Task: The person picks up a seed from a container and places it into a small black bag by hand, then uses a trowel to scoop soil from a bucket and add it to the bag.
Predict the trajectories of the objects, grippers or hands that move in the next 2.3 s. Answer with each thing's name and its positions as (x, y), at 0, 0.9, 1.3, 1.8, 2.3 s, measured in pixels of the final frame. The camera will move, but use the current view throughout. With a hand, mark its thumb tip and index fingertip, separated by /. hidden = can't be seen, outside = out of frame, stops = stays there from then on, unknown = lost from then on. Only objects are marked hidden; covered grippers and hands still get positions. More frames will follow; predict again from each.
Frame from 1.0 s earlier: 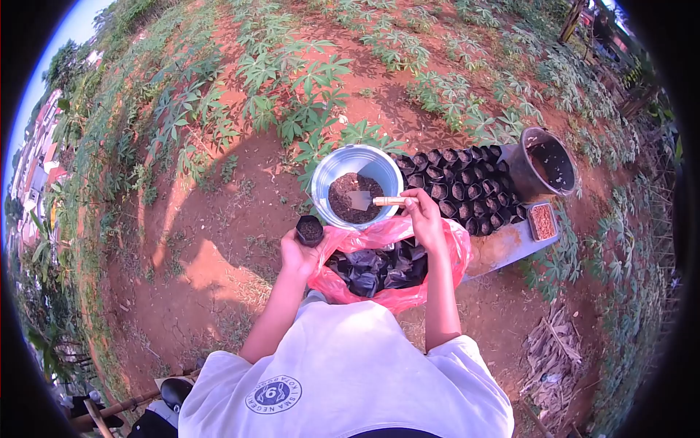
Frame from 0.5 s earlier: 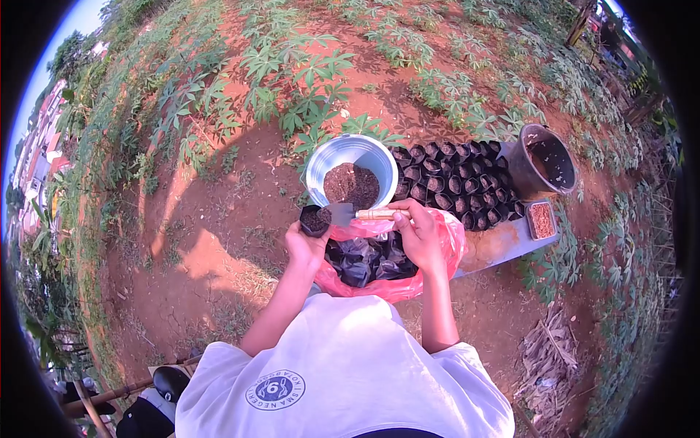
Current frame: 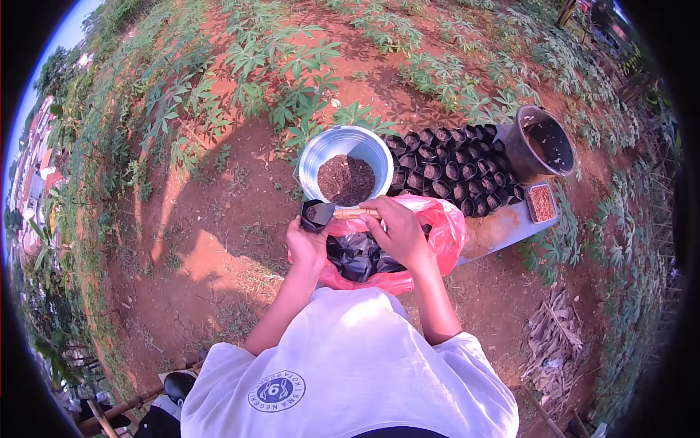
small black seedling bag: (314, 217) (288, 199) (276, 189) (263, 185) (258, 185)
trowel with wooden handle: (340, 212) (296, 170) (331, 157) (336, 162) (340, 166)
left hand: (299, 217)/(313, 205) (271, 197)/(283, 190) (263, 187)/(278, 181) (251, 183)/(267, 179) (248, 183)/(263, 178)
right hand: (367, 216)/(369, 207) (317, 173)/(321, 165) (349, 162)/(350, 155) (349, 168)/(348, 161) (354, 171)/(353, 165)

